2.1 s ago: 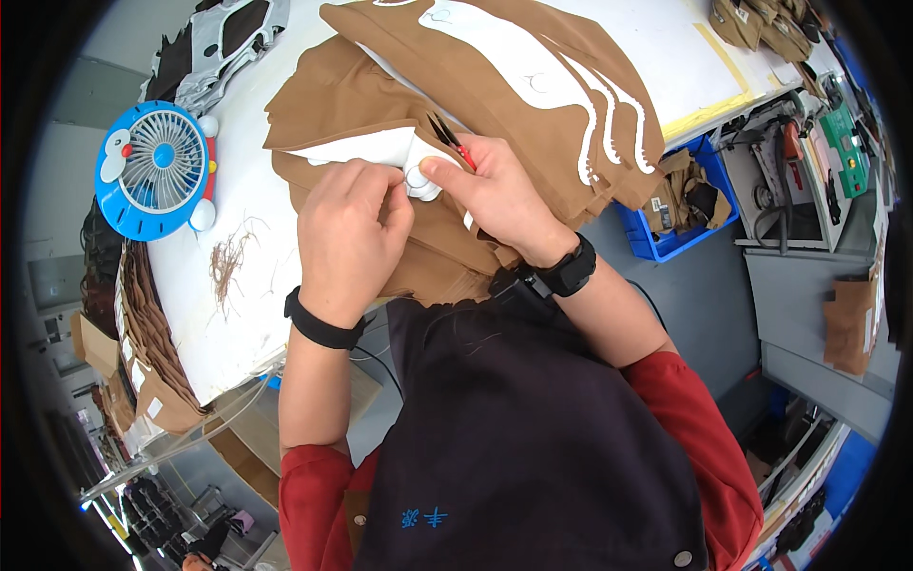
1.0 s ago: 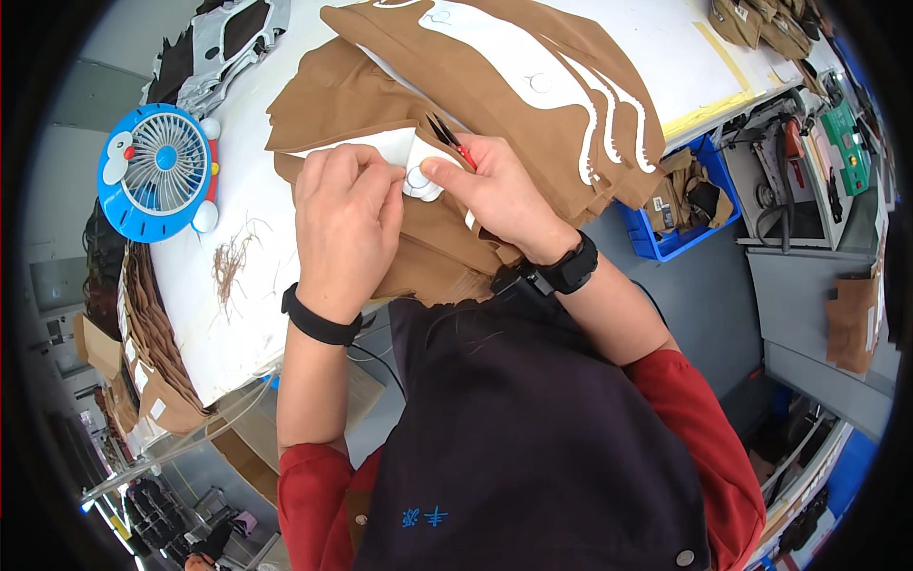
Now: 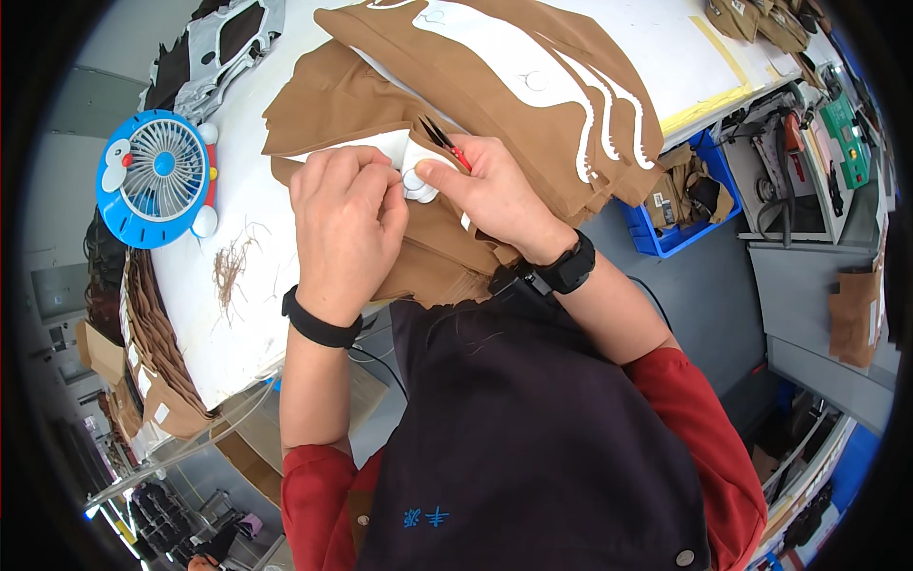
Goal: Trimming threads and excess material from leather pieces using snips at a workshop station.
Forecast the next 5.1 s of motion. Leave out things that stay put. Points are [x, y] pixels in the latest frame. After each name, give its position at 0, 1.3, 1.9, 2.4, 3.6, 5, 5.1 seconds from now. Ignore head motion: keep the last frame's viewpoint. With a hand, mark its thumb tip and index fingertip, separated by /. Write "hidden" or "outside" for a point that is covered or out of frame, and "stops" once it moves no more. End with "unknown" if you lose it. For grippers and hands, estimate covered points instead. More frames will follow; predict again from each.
left hand: [391, 188]/[389, 182] [386, 198]/[384, 187] [382, 200]/[378, 191] [388, 200]/[385, 191] [366, 199]/[369, 198] [395, 196]/[383, 199] [388, 204]/[377, 206]

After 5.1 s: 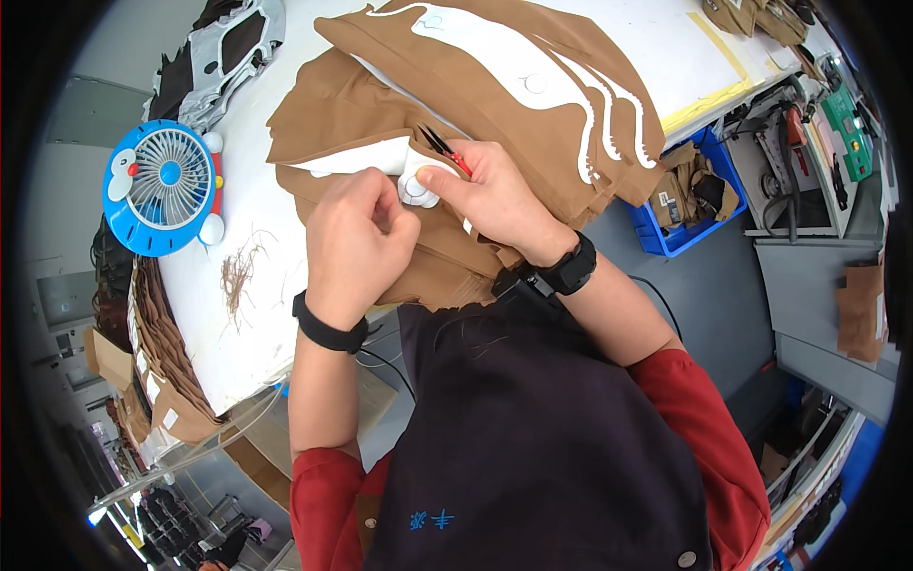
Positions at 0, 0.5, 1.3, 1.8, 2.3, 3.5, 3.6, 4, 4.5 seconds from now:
red-handled thread snips: [452, 156] [455, 154] [467, 138] [490, 147] [446, 247] [491, 171] [513, 131] [381, 99] [370, 130]
left hand: [392, 210]/[381, 212] [398, 203]/[391, 200] [402, 195]/[396, 191] [396, 189]/[406, 189] [394, 189]/[391, 211] [384, 233]/[387, 231] [368, 254]/[369, 253] [335, 252]/[326, 258] [355, 183]/[332, 189]
right hand: [421, 172]/[430, 183] [420, 171]/[427, 182] [431, 156]/[421, 156] [455, 160]/[467, 130] [441, 220]/[426, 252] [507, 160]/[460, 192] [517, 120]/[469, 142] [356, 147]/[371, 114] [354, 162]/[387, 156]

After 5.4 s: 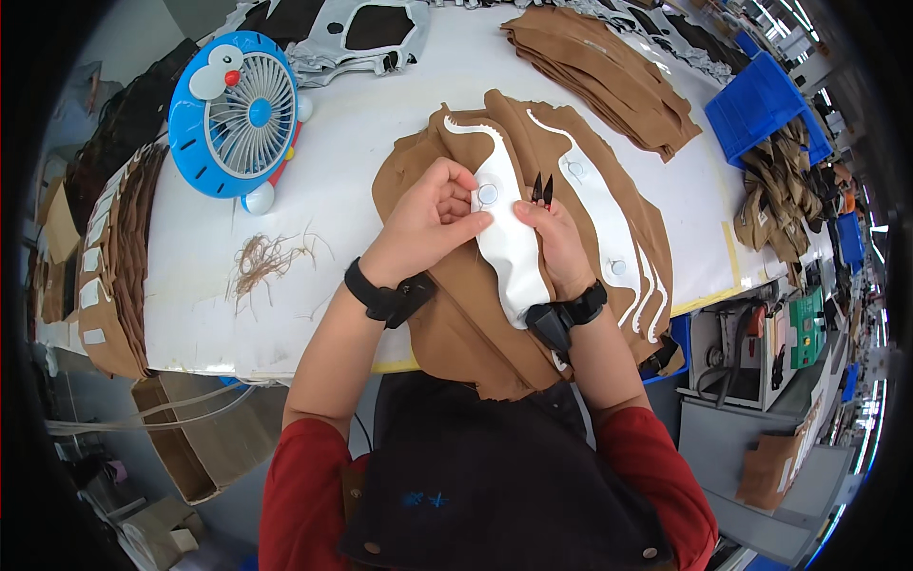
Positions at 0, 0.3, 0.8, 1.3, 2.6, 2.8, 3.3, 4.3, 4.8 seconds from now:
red-handled thread snips: [542, 204] [537, 203] [530, 204] [526, 204] [517, 198] stops
brown leather piece with white lining: [509, 246] [506, 250] [499, 254] stops
left hand: [484, 216]/[473, 192] [485, 221]/[470, 191] [477, 219]/[462, 200] [464, 208]/[458, 207] [450, 210]/[451, 199] [446, 205]/[452, 199] [454, 206]/[454, 189] [463, 208]/[467, 210] [449, 200]/[453, 208]
right hand: [518, 203]/[500, 210] [505, 206]/[495, 190] [496, 211]/[485, 205] [491, 211]/[482, 209] [480, 200]/[474, 202] stops

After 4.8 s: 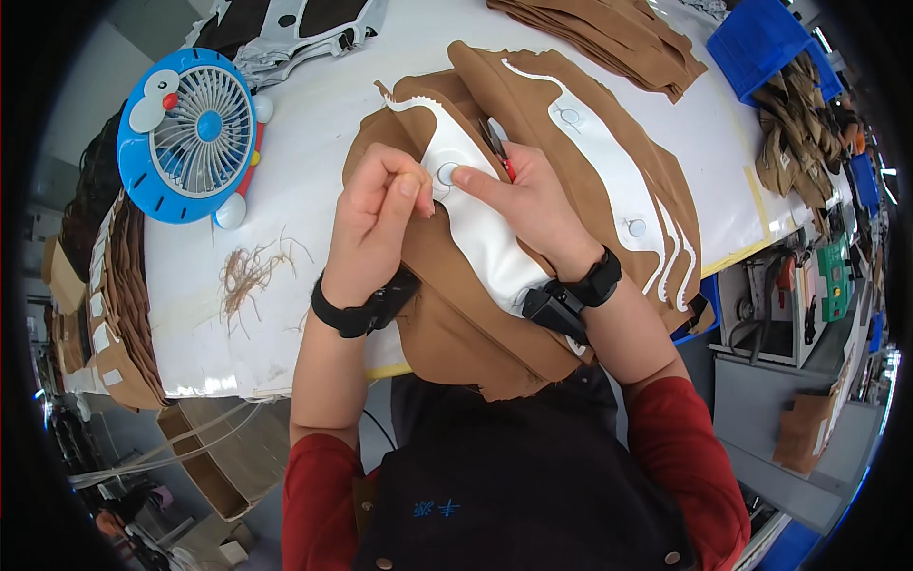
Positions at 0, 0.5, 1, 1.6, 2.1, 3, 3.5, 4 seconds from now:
left hand: [413, 178]/[420, 186] [405, 183]/[414, 189] [427, 190]/[424, 166] [423, 186]/[419, 177] [425, 192]/[429, 192] [425, 181]/[422, 167] [428, 182]/[423, 170] [424, 187]/[425, 176]

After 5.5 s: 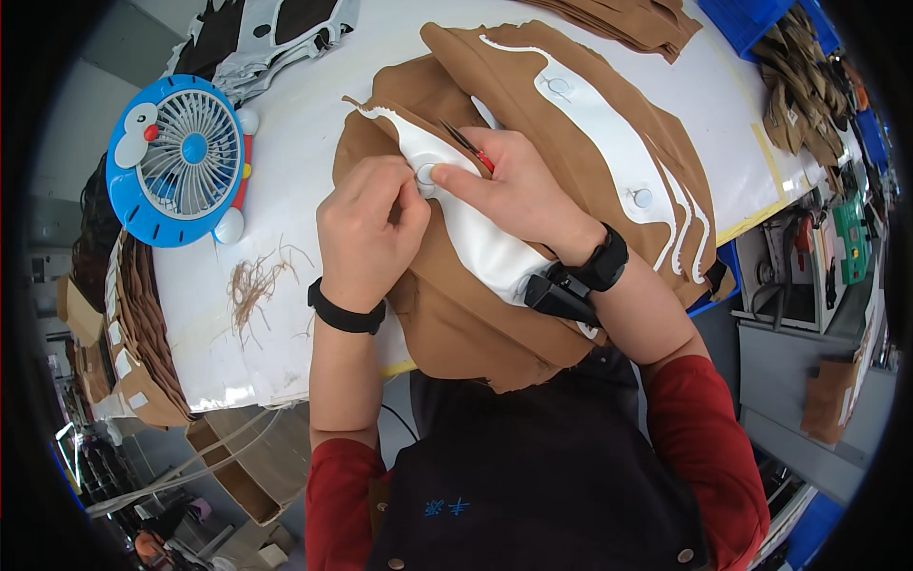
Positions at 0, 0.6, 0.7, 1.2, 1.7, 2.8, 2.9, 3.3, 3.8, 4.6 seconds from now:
red-handled thread snips: [479, 156] [480, 156] [480, 152] [476, 159] [477, 158] [483, 152] [485, 150] [492, 141] [480, 215] [482, 182]
left hand: [406, 183]/[406, 179] [403, 185]/[403, 180] [401, 186]/[402, 179] [404, 185]/[404, 181] [407, 190]/[402, 184] [398, 187]/[398, 192] [398, 190]/[394, 196] [423, 175]/[415, 178] [414, 165]/[413, 167] [416, 163]/[421, 171]
right hand: [435, 173]/[449, 176] [436, 173]/[448, 174] [437, 170]/[446, 173] [437, 176]/[445, 174] [436, 175]/[445, 175] [438, 168]/[445, 169] [439, 164]/[446, 166] [445, 158]/[453, 161] [472, 173]/[438, 208] [465, 153]/[436, 192]

